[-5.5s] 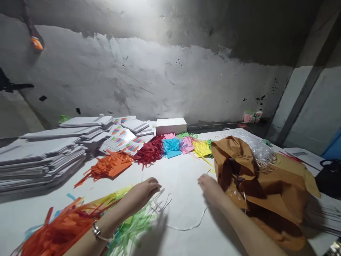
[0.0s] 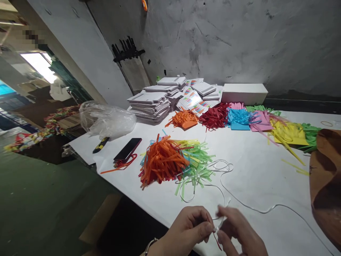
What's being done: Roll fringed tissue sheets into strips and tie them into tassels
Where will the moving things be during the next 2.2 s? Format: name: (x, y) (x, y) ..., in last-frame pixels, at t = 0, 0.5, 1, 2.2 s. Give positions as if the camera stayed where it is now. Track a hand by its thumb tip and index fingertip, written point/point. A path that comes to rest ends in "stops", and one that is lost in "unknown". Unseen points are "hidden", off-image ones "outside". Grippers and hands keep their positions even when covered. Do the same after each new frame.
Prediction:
white string: (224, 193) (224, 195) (233, 199) outside
thin reddish threading needle: (216, 239) (212, 227) (261, 202) hidden
left hand: (215, 227)/(210, 234) (208, 214)/(206, 221) (224, 213)/(225, 210) outside

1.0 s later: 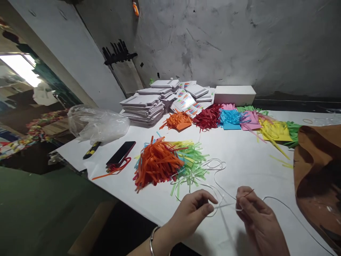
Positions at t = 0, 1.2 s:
white string: (224, 193) outside
left hand: (215, 207)/(217, 205) (323, 195)/(316, 181)
right hand: (236, 199)/(239, 208) outside

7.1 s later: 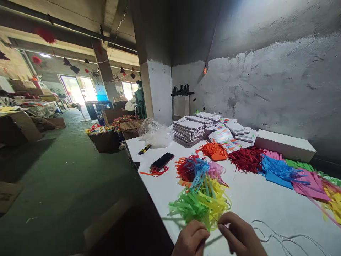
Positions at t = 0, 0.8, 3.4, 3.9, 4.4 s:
green tissue tassel: (193, 210) (200, 229) outside outside outside
yellow tissue tassel: (216, 199) (224, 202) (238, 202) (238, 202) (280, 216)
left hand: (204, 238)/(210, 240) (188, 240)/(197, 239) outside (242, 239)/(247, 230) (266, 235)/(271, 248)
right hand: (218, 226)/(217, 233) (238, 189)/(239, 198) unknown

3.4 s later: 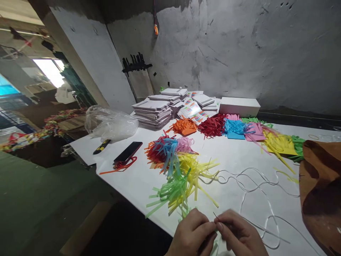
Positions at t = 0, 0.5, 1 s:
green tissue tassel: (212, 242) (204, 227) (197, 214)
yellow tissue tassel: (194, 174) (194, 174) (225, 169)
left hand: (212, 232)/(218, 228) (206, 192)/(210, 184) (220, 184)/(224, 191)

